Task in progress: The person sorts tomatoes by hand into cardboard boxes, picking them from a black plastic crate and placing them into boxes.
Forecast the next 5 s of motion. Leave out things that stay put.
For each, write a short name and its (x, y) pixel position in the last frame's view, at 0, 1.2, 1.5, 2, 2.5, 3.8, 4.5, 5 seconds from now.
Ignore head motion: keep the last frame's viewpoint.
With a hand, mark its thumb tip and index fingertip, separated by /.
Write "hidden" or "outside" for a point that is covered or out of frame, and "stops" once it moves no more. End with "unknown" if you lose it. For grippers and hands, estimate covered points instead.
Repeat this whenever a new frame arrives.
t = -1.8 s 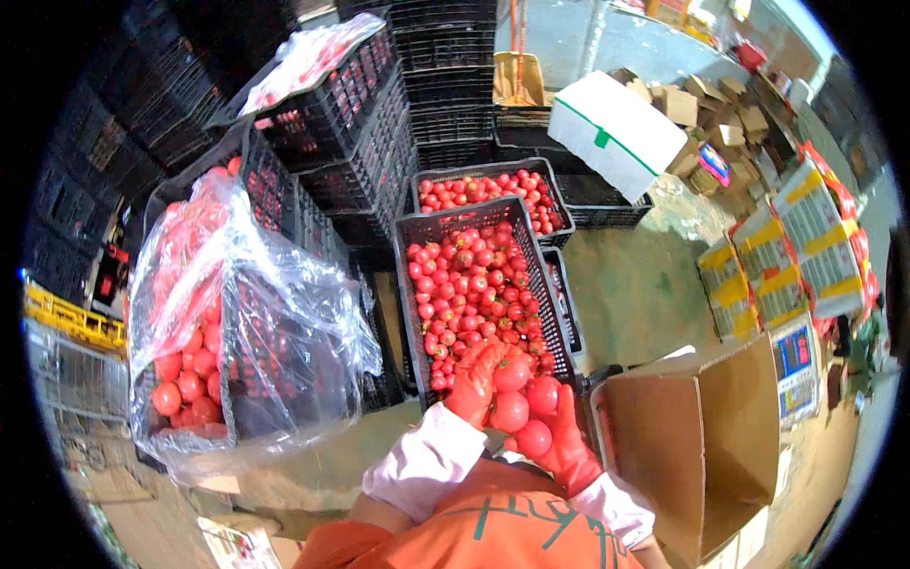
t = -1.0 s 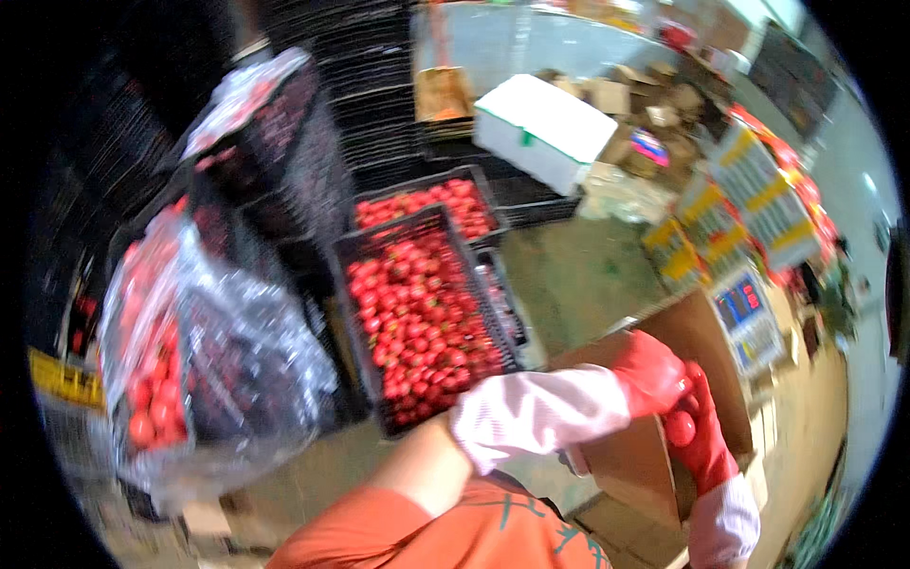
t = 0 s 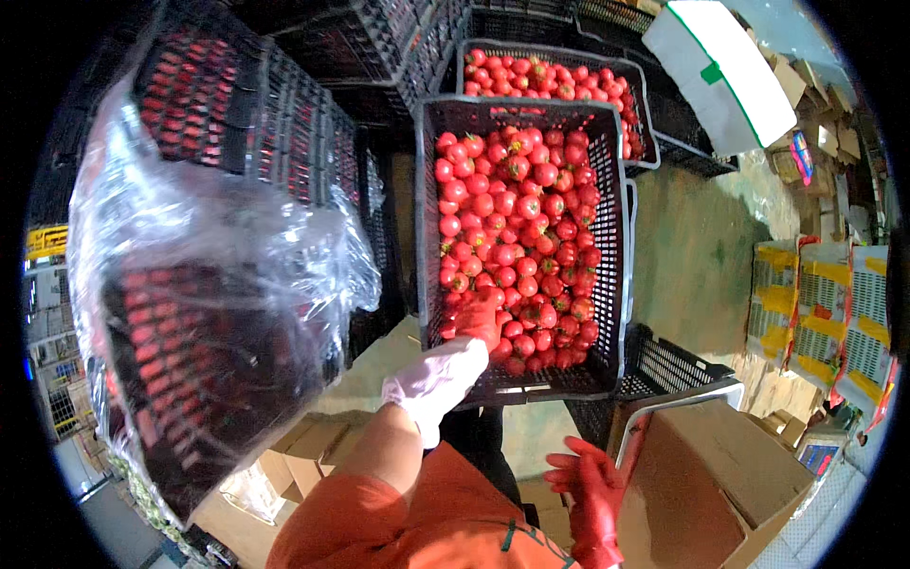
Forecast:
red tomato: hidden (536, 310) (567, 359) (564, 395) (552, 401) (551, 429) (547, 491) outside
red tomato: hidden hidden hidden (559, 416) (549, 423) hidden (511, 501) (575, 491)
left hand: (501, 318)/(496, 291) (537, 315)/(546, 319) (568, 395)/(562, 378) (498, 285)/(500, 268) (539, 292)/(534, 289) (556, 444)/(545, 442) (560, 470)/(575, 466) (579, 462)/(611, 461)
right hand: (589, 455)/(572, 444) (573, 351)/(571, 332) (590, 352)/(560, 328) (586, 381)/(556, 371) (566, 382)/(542, 378) (551, 463)/(561, 411) (536, 528)/(578, 466) outside/(784, 560)

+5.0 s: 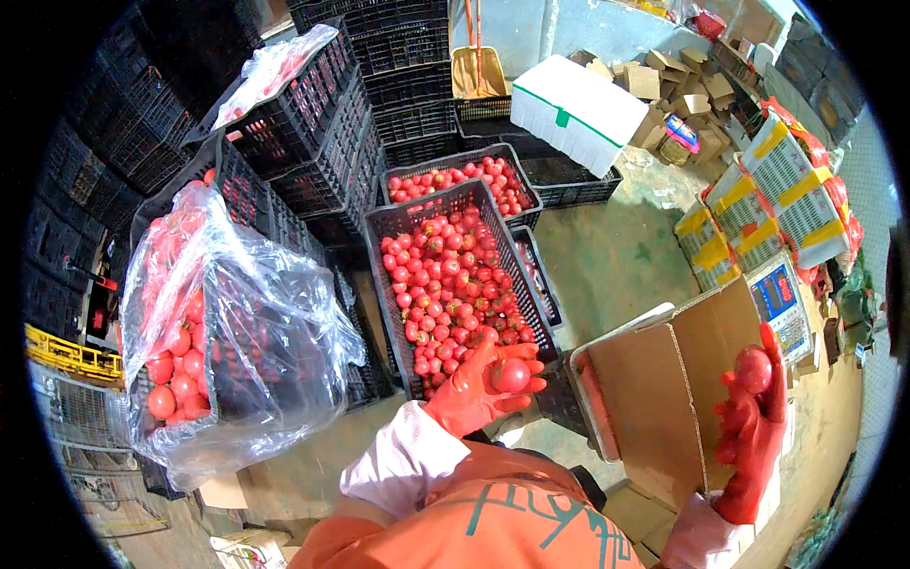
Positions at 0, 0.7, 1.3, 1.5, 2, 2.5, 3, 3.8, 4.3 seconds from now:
red tomato: (510, 376) (507, 373) (551, 388) (578, 397) hidden hidden hidden hidden hidden
red tomato: hidden hidden hidden hidden (482, 366) (481, 370) (503, 417) hidden hidden
red tomato with green stem: hidden hidden hidden hidden hidden hidden hidden (468, 366) (599, 361)
left hand: (488, 335)/(529, 350) (502, 349)/(539, 381) (447, 336)/(466, 344) (417, 330)/(430, 332) (484, 367)/(474, 366) (485, 385)/(492, 360) (464, 377)/(465, 374) (479, 359)/(481, 360) (539, 373)/(570, 350)
right hand: (740, 381)/(771, 333) (670, 416)/(676, 387) (577, 354)/(533, 355) (589, 366)/(571, 379) (538, 415)/(529, 411) (523, 400)/(518, 401) (505, 401)/(491, 406) (513, 376)/(501, 380) (589, 397)/(601, 362)

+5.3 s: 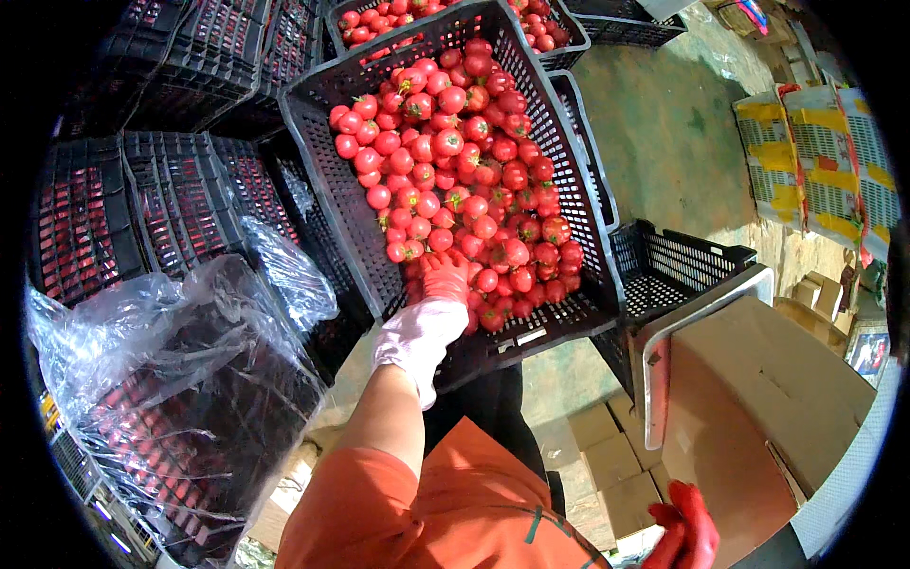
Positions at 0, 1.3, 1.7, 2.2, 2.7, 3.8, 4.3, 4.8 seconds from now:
pair of red tomatoes: hidden (573, 422) (570, 432) (562, 512) (791, 526) hidden hidden hidden
red tomato: hidden hidden (471, 326) (512, 430) (800, 531) (788, 526) hidden hidden
left hand: (454, 269)/(450, 251) (507, 291)/(489, 257) (492, 327)/(503, 322) (496, 451)/(559, 400) (791, 560)/(788, 529) (814, 523)/(782, 524) (431, 420)/(425, 401) (317, 505)/(322, 502)
right hand: (686, 515)/(682, 490) (589, 393)/(563, 379) (594, 400)/(556, 384) (579, 496)/(535, 465) (789, 528)/(811, 507) outside (593, 384)/(585, 348) (506, 360)/(489, 341)

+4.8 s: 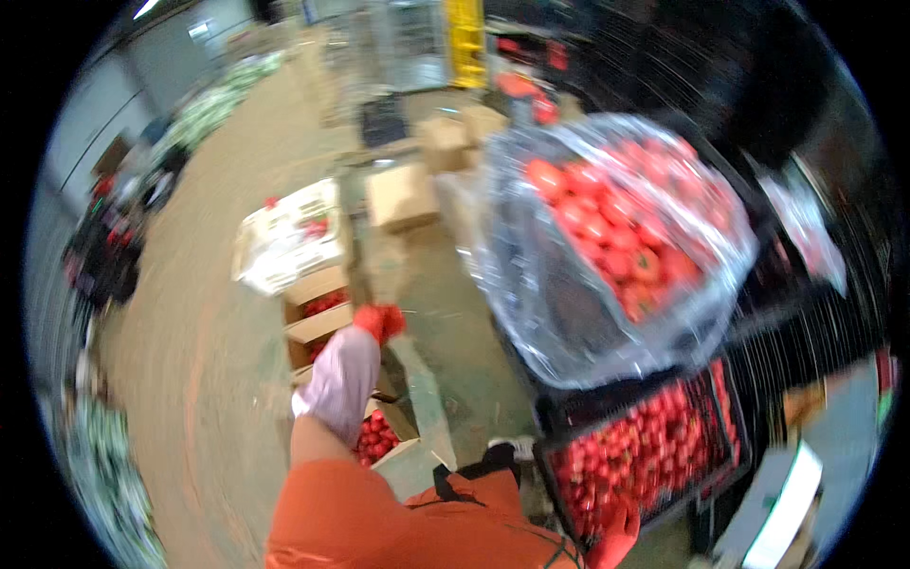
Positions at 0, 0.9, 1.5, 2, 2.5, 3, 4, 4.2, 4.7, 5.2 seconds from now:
handful of red tomatoes: hidden hidden (632, 458) (611, 498) (601, 507) (605, 511) (587, 514) (588, 511) (611, 512) (615, 505)
left hand: (368, 308)/(373, 316) (619, 429)/(614, 411) (634, 464)/(645, 457) (608, 498)/(603, 503) (638, 473)/(650, 470) (637, 451)/(651, 449) (634, 454)/(640, 443) (644, 450)/(645, 442) (641, 472)/(643, 470) (649, 457)/(665, 444)
right hand: (619, 497)/(619, 486) (551, 547)/(539, 541) (601, 519)/(595, 511) (634, 501)/(628, 497) (618, 509)/(604, 492) (620, 509)/(606, 495) (602, 512)/(587, 500) (603, 511)/(588, 497) (625, 508)/(615, 495) (627, 521)/(611, 502)

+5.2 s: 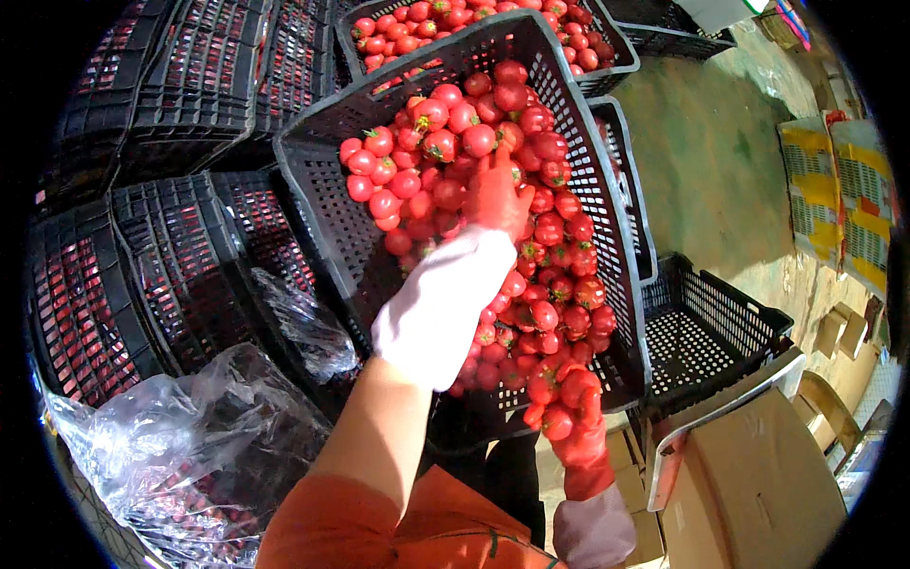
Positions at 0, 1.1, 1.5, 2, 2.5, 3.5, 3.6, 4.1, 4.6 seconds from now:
handful of red tomatoes: (559, 400) (569, 443) (578, 469) (594, 564) (625, 568) hidden hidden outside outside
pair of red tomatoes: hidden hidden (529, 335) (565, 500) outside hidden hidden hidden outside
left hand: (521, 192)/(504, 154) (553, 152)/(545, 140) (537, 326)/(572, 294) (574, 517)/(618, 483) outside/(605, 566) unknown
right hand: (602, 393)/(556, 382) (606, 439)/(573, 436) (617, 458)/(577, 451) (643, 566)/(593, 537) (699, 553)/(642, 554) unknown

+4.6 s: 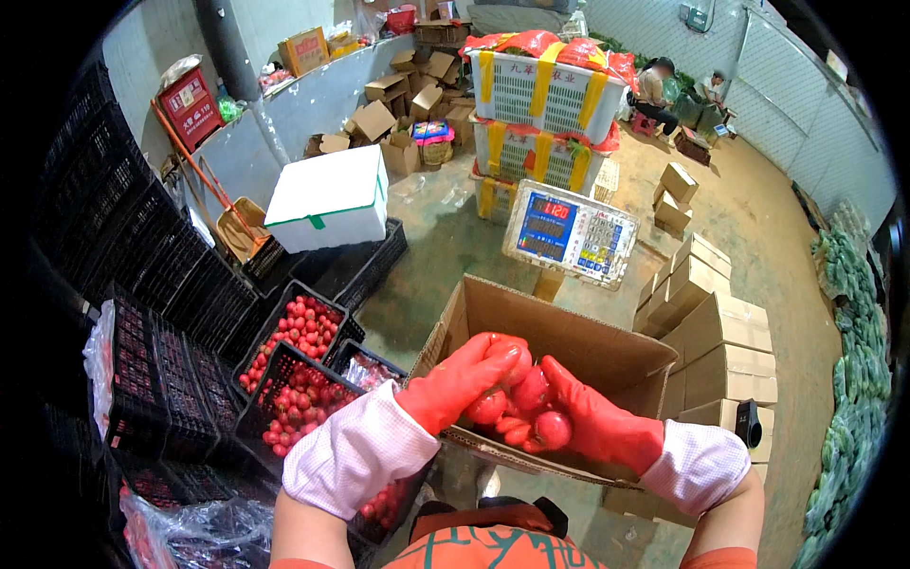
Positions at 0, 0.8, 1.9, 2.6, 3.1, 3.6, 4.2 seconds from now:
red tomato: hidden hidden (389, 455) (380, 508) outside hidden hidden
left hand: (514, 352)/(521, 346) (415, 356)/(465, 343) (405, 437)/(413, 401) (358, 493)/(372, 465) outside outside (365, 536)/(364, 525)
right hand: (553, 354)/(506, 407) (552, 330)/(515, 329) (507, 347)/(471, 361) (509, 375)/(524, 397) (363, 549)/(378, 543) outside (467, 504)/(462, 494)

